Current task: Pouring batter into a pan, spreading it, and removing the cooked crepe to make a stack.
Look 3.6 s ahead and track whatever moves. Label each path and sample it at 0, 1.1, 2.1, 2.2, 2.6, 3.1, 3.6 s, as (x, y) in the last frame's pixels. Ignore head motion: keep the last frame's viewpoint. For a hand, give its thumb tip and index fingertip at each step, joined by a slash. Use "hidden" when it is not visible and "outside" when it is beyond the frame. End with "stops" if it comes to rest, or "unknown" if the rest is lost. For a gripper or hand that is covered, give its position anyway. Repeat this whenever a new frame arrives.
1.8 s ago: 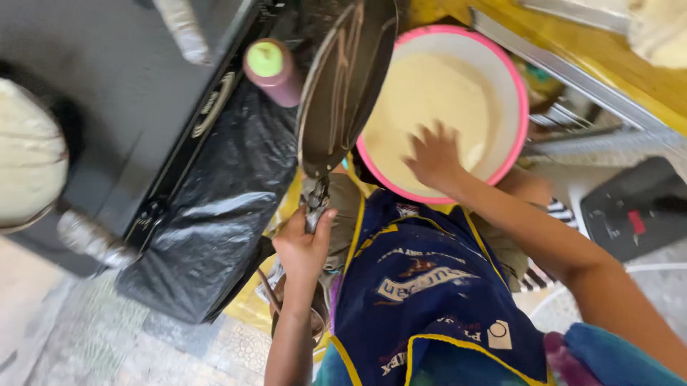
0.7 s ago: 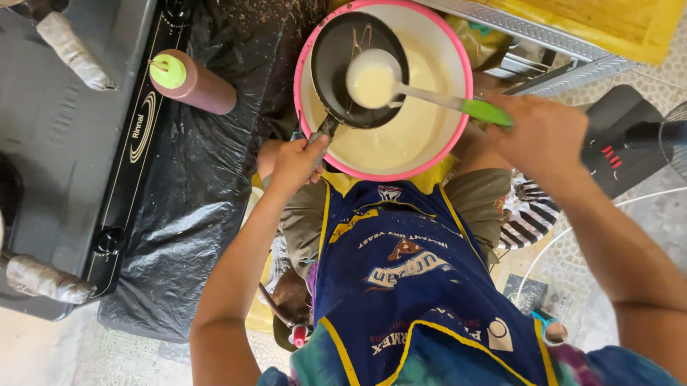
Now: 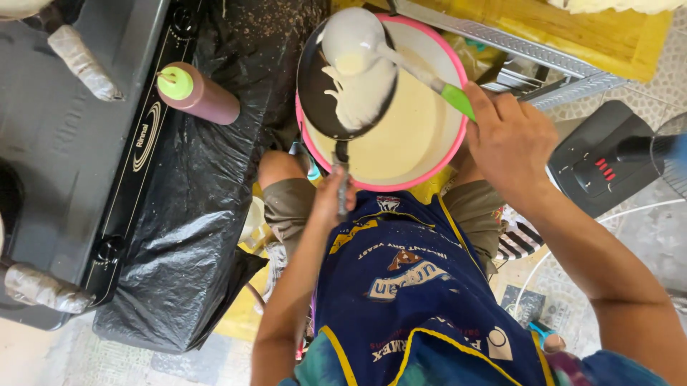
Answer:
black frying pan with wrapped handle: (347, 77) (417, 99) (404, 83) (405, 83) (392, 79) (381, 79) (336, 96)
ladle with green handle: (403, 64) (460, 79) (466, 101) (465, 87) (467, 84) (430, 143) (430, 166)
left hand: (342, 168)/(351, 181) (374, 185)/(371, 199) (363, 178)/(361, 192) (364, 178)/(362, 193) (358, 173)/(354, 185) (322, 164)/(300, 161) (344, 173)/(345, 182)
right hand: (476, 114)/(468, 87) (518, 141)/(521, 113) (543, 163)/(536, 138) (537, 154)/(537, 133) (527, 152)/(539, 122) (464, 166)/(460, 157) (437, 174)/(445, 160)

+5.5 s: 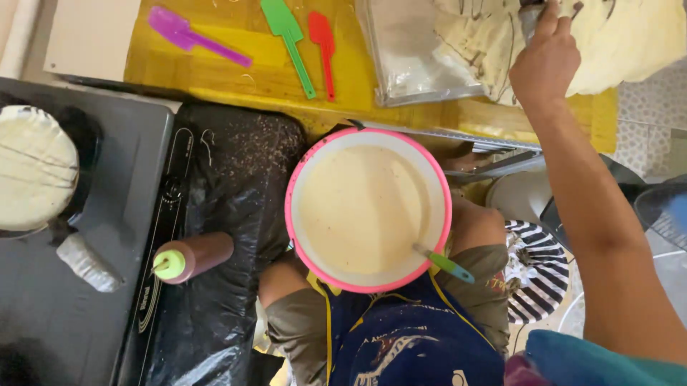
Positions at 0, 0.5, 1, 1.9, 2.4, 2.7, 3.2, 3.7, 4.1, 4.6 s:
black frying pan with wrapped handle: (531, 11) (501, 6) (367, 134) outside (332, 257) (379, 253) (314, 225) (173, 293) (327, 206) (344, 213)
ladle with green handle: (438, 261) (438, 261) (438, 261) (438, 261) (438, 261) (438, 261) (438, 261) (435, 255) (433, 251) (455, 226)
chocolate squeeze bottle with green cap: (193, 257) (193, 257) (193, 257) (193, 252) (391, 293) (457, 294) (404, 221) (236, 245) (202, 242) (202, 242)
right hand: (531, 52)/(559, 0) (535, 50)/outside (549, 37)/(553, 2) (191, 301)/(190, 223) (375, 325)/(378, 277) (435, 317)/(438, 268) (379, 232)/(396, 189) (214, 271)/(214, 214) (457, 253)/(460, 249) (532, 236)/(512, 214)

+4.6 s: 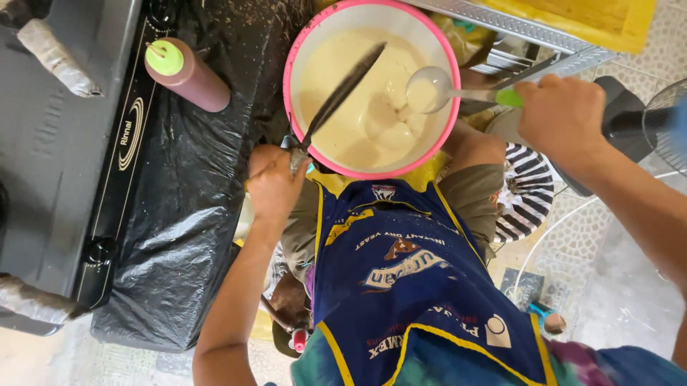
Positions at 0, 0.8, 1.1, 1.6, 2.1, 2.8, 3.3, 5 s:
black frying pan with wrapped handle: (343, 91) (327, 67) (343, 64) (398, 89) (403, 91) (388, 73) (374, 89) outside
black frying pan with wrapped handle: (48, 51) (48, 51) (48, 51) (48, 51) (48, 51) (48, 51) (48, 51) outside
ladle with green handle: (462, 93) (409, 57) (412, 67) (440, 79) (465, 62) (440, 91) (424, 132) (435, 159)
left hand: (309, 160)/(284, 166) (309, 133)/(317, 155) (346, 158)/(352, 166) (373, 139)/(372, 159) (375, 175)/(376, 184) (363, 151)/(354, 161) (321, 157)/(306, 145) (62, 34)/(95, 54)
right hand: (538, 107)/(521, 89) (486, 105)/(478, 71) (499, 115)/(483, 86) (496, 135)/(497, 104) (516, 133)/(520, 98) (491, 137)/(494, 109) (463, 156)/(453, 144) outside

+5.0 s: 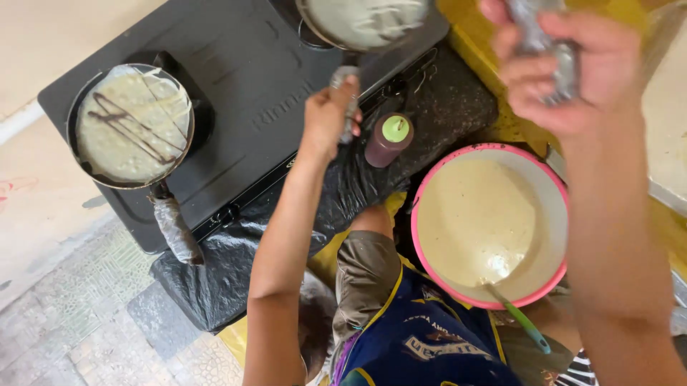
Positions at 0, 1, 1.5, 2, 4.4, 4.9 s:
black frying pan with wrapped handle: (363, 15) (383, 1) stops
black frying pan with wrapped handle: (542, 43) outside outside outside outside outside
right hand: (541, 36)/(492, 18) outside outside outside unknown

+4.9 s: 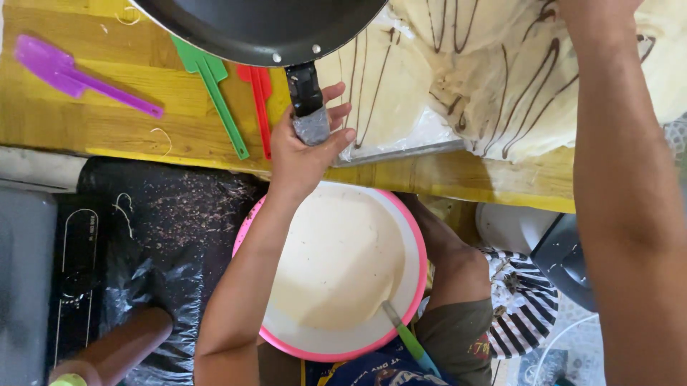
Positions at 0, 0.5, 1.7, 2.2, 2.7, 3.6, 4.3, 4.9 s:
black frying pan with wrapped handle: (261, 16) (305, 21) hidden outside outside (191, 250) outside (322, 362)
chocolate squeeze bottle with green cap: (116, 350) (116, 350) (116, 350) (116, 350) (116, 350) (116, 350) (137, 328) outside
crepe with chocolate stripes: (381, 91) (381, 91) (462, 34) (466, 8) (466, 8) hidden hidden hidden
left hand: (357, 134)/(330, 95) (346, 45)/(327, 20) unknown

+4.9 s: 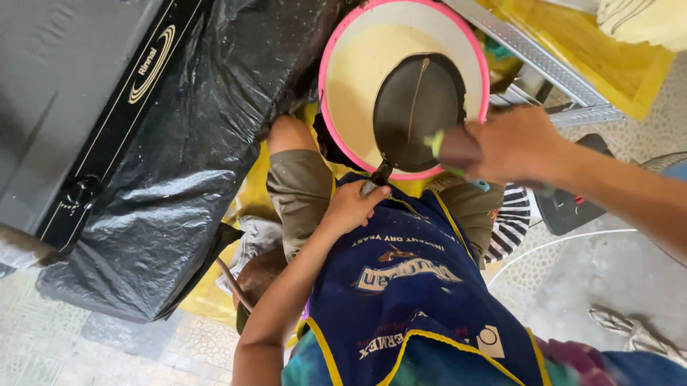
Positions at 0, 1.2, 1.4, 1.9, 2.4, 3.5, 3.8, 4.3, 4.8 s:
black frying pan with wrapped handle: (420, 114) (206, 25) (333, 2) (535, 153) (583, 172) (386, 68) (399, 67) (414, 66) (398, 34)
ladle with green handle: (472, 180) (472, 180) (472, 180) (472, 180) (472, 180) (443, 140) (483, 108) (496, 111) (503, 41)
chocolate squeeze bottle with green cap: (478, 155) (296, 37) (259, 12) stops
red spatula: hidden outside outside (561, 191) hidden hidden hidden hidden hidden
left hand: (386, 187)/(375, 202) (294, 174)/(289, 161) (341, 139)/(339, 150) (472, 201)/(457, 210) (490, 213)/(473, 227) (363, 157)/(346, 172) (360, 147)/(333, 158) (374, 125)/(361, 144) (363, 111)/(362, 133)
right hand: (462, 167)/(482, 133) outside outside (549, 206)/(553, 196) (534, 230)/(532, 230) (461, 152)/(459, 158) (519, 134)/(513, 133) (549, 145)/(555, 125) (551, 112)/(556, 83)

